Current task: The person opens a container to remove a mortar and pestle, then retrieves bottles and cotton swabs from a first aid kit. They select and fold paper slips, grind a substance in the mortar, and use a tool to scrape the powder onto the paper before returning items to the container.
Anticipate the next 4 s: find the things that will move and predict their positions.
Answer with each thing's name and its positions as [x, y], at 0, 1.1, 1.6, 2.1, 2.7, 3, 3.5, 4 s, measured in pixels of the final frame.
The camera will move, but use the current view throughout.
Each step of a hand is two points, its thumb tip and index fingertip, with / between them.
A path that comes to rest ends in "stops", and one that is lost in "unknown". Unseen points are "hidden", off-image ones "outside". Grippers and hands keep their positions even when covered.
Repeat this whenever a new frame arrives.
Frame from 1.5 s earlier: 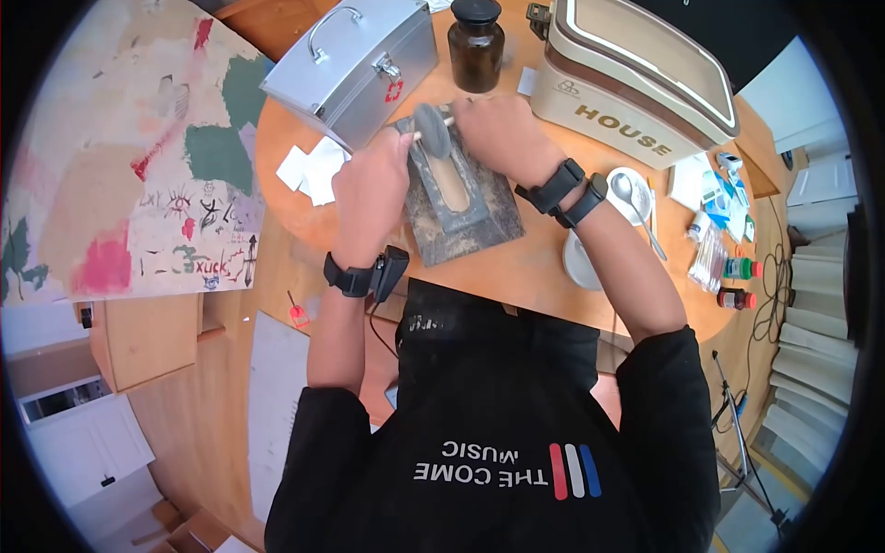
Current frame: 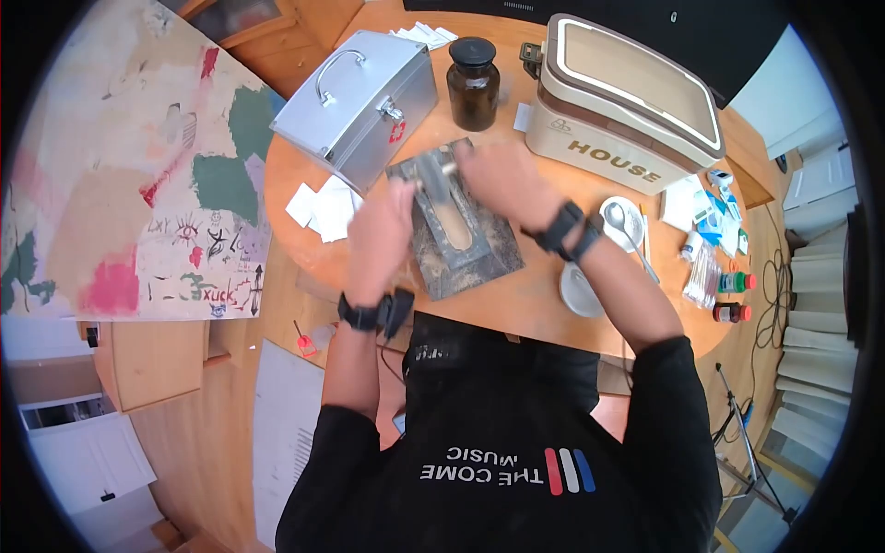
stone grinding wheel with wooden axle: [434, 177] [448, 232] [428, 173] [450, 208] [436, 180] [454, 222] [441, 196] [431, 175]
left hand: [412, 186]/[403, 200] [423, 221]/[415, 230] [404, 187]/[394, 204] [427, 222]/[410, 233] [419, 190]/[406, 204] [435, 233]/[420, 248] [412, 211]/[401, 227] [408, 187]/[397, 201]
right hand: [472, 166]/[476, 162] [480, 195]/[482, 193] [460, 162]/[460, 154] [483, 202]/[486, 196] [472, 168]/[475, 163] [488, 210]/[493, 204] [471, 184]/[475, 182] [467, 162]/[472, 160]

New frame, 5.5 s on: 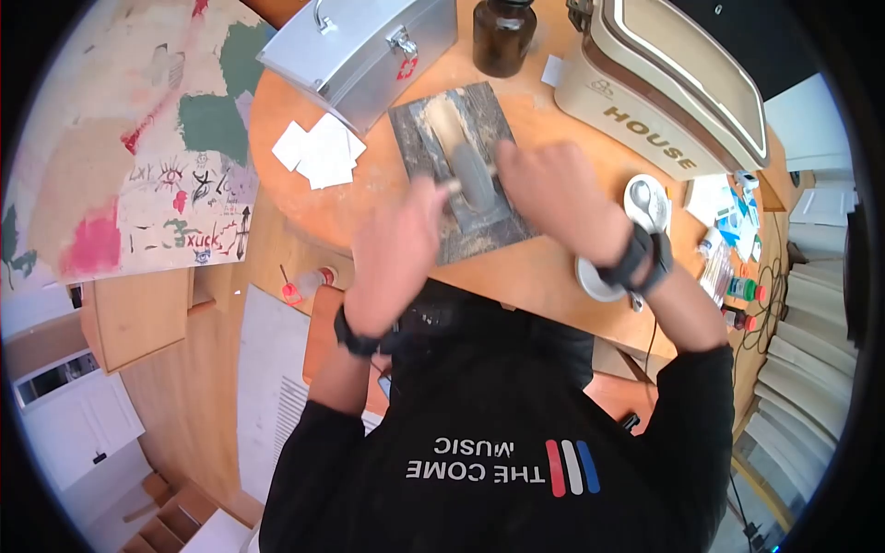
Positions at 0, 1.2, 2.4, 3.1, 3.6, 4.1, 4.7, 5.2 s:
stone grinding wheel with wooden axle: [473, 177] [464, 162] [450, 129] [471, 173] [448, 127] [452, 127] [437, 157] [443, 184]
left hand: [437, 188]/[419, 202] [436, 167]/[416, 179] [430, 138]/[414, 155] [444, 173]/[425, 177] [428, 138]/[413, 152] [437, 133]/[418, 151] [414, 150]/[404, 170] [405, 172]/[396, 185]
right hand: [514, 169]/[521, 164] [499, 155]/[505, 146] [493, 120]/[499, 115] [507, 154]/[514, 148] [489, 120]/[496, 117] [495, 123]/[496, 112] [504, 190]/[503, 168] [495, 169]/[494, 160]

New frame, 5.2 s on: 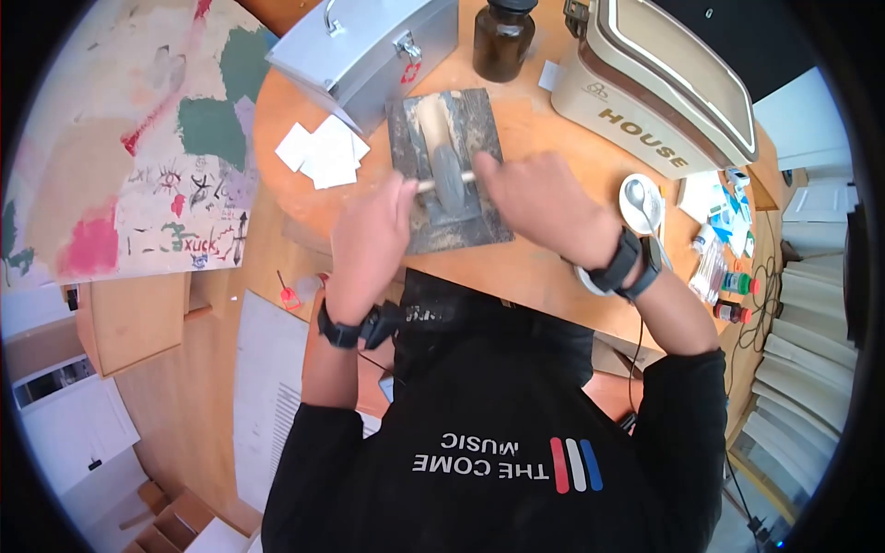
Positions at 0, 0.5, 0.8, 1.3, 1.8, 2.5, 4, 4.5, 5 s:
stone grinding wheel with wooden axle: [448, 181] [440, 119] [450, 172] [433, 115] [436, 103] [354, 254] [359, 190] stops
thin metal spatula: [615, 272] [615, 272] [615, 272] [615, 272] [615, 272] [615, 272] [456, 118] [450, 162] [433, 116]
left hand: [412, 169]/[402, 183] [412, 128]/[400, 141] [427, 173]/[418, 183] [406, 125]/[398, 141] [396, 104]/[383, 130] [325, 246]/[348, 230] [338, 193]/[354, 172] [340, 191]/[357, 170] [347, 192]/[362, 172]
right hand: [497, 167]/[496, 158] [483, 123]/[486, 118] [504, 168]/[506, 164] [480, 113]/[486, 111] [479, 102]/[482, 95] [654, 292]/[666, 291] [501, 136]/[467, 115] [491, 170]/[460, 150] [475, 129]/[458, 121]

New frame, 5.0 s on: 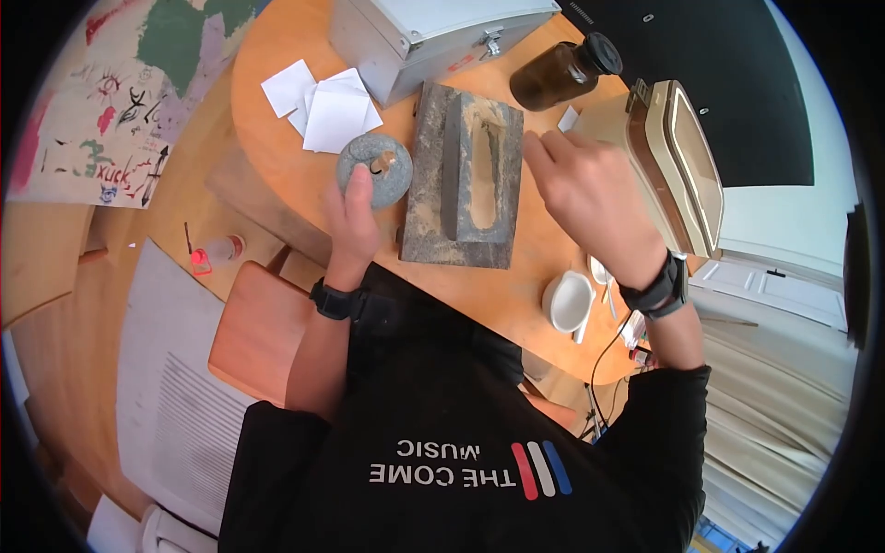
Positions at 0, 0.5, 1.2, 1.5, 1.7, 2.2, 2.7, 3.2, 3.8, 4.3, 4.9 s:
thin metal spatula: [512, 134] [537, 145] [517, 114] [509, 103] [513, 141] [530, 127] [516, 155] [540, 117] [523, 110] [506, 164] [503, 203]
right hand: [555, 171]/[548, 157] [549, 160]/[541, 150] [545, 134]/[534, 118] [541, 117]/[529, 107] [548, 144]/[540, 133] [563, 153]/[556, 137] [551, 180]/[540, 156] [559, 130]/[550, 123] [549, 125]/[540, 115] [544, 204]/[536, 180] [545, 230]/[535, 214]

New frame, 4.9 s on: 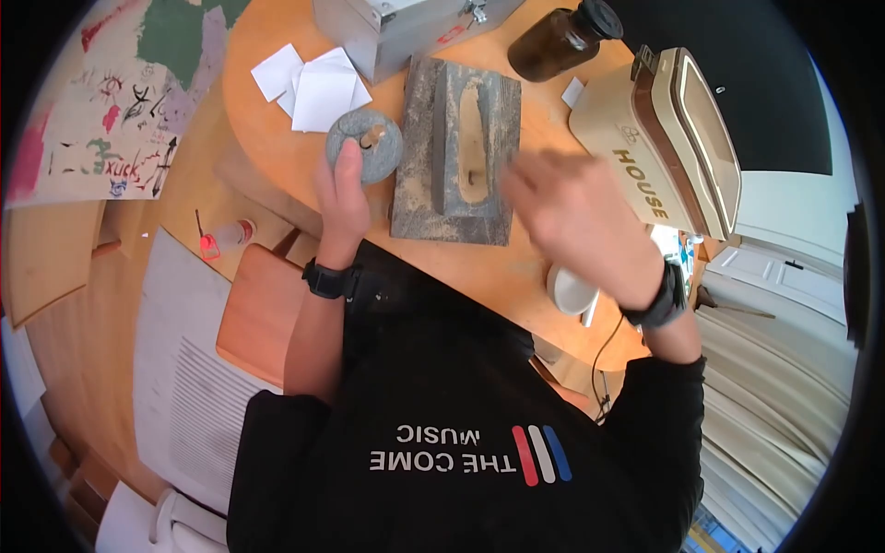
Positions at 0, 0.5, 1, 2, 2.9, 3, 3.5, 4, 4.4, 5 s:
stone grinding wheel with wooden axle: [365, 145] [365, 146] [366, 145] [365, 145] [365, 145] [365, 145] [371, 148] [486, 178] [489, 95] [481, 161]
thin metal spatula: [491, 174] [495, 184] [488, 182] [483, 204] [490, 123] [500, 148] [579, 287] [587, 286] [594, 286] [594, 286]
left hand: [344, 142]/[367, 128] [347, 138]/[371, 135] [347, 143]/[364, 123] [344, 139]/[368, 127] [345, 140]/[367, 126] [342, 140]/[362, 125] [356, 142]/[355, 120] [504, 183]/[465, 167] [451, 88]/[437, 90] [435, 148]/[419, 155]
right hand: [537, 202]/[524, 185] [541, 207]/[520, 187] [531, 219]/[510, 200] [522, 237]/[522, 229] [530, 162]/[529, 156] [544, 175]/[541, 167] [591, 307]/[595, 299] [528, 206]/[527, 182] [526, 118]/[524, 113] [512, 169]/[521, 166]

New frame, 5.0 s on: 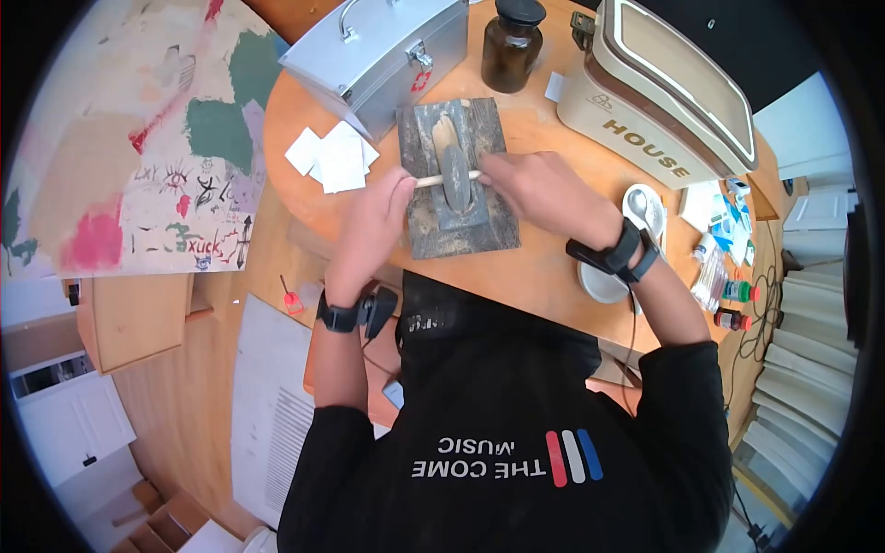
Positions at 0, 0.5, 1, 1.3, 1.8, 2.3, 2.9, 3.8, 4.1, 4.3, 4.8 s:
stone grinding wheel with wooden axle: [455, 177] [449, 145] [440, 128] [440, 128] [454, 169] [442, 126] [446, 145] [453, 157] [443, 130] [460, 183] [444, 125]
left hand: [411, 179]/[408, 187] [408, 145]/[401, 158] [399, 136]/[396, 137] [417, 142]/[400, 151] [420, 173]/[410, 174] [415, 127]/[400, 144] [410, 149]/[399, 160] [431, 160]/[415, 174] [421, 139]/[406, 156] [432, 179]/[415, 190] [424, 138]/[409, 151]
right hand: [483, 175]/[493, 170] [473, 147]/[485, 141] [478, 132]/[479, 123] [469, 134]/[478, 128] [477, 171]/[487, 169] [466, 134]/[477, 137] [464, 147]/[474, 143] [480, 162]/[493, 159] [473, 138]/[484, 134] [488, 173]/[495, 172] [469, 131]/[476, 132]

